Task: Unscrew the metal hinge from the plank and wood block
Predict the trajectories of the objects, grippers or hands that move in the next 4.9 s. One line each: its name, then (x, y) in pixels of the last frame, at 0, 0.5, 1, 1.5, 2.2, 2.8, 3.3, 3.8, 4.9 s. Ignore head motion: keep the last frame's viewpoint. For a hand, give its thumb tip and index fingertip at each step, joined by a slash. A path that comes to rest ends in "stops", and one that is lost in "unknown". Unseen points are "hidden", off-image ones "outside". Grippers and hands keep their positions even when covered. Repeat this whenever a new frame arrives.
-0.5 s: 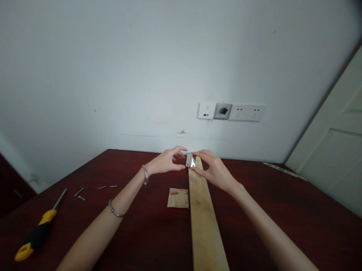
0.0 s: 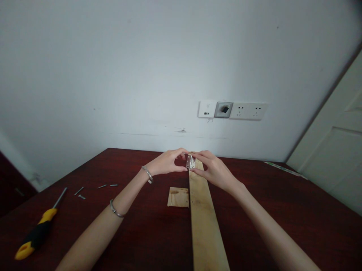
small silver metal hinge: (191, 162) (190, 162) (190, 163) (191, 170) (190, 194) (191, 197) stops
left hand: (187, 170)/(190, 158) (186, 169)/(190, 158) (185, 170)/(190, 158) (187, 178)/(191, 169) (188, 202)/(187, 190) (187, 205)/(188, 193) (188, 207)/(188, 193) stops
right hand: (192, 169)/(187, 155) (192, 169)/(188, 156) (194, 169)/(191, 159) (194, 178)/(193, 168) (193, 200)/(191, 189) (194, 204)/(192, 192) stops

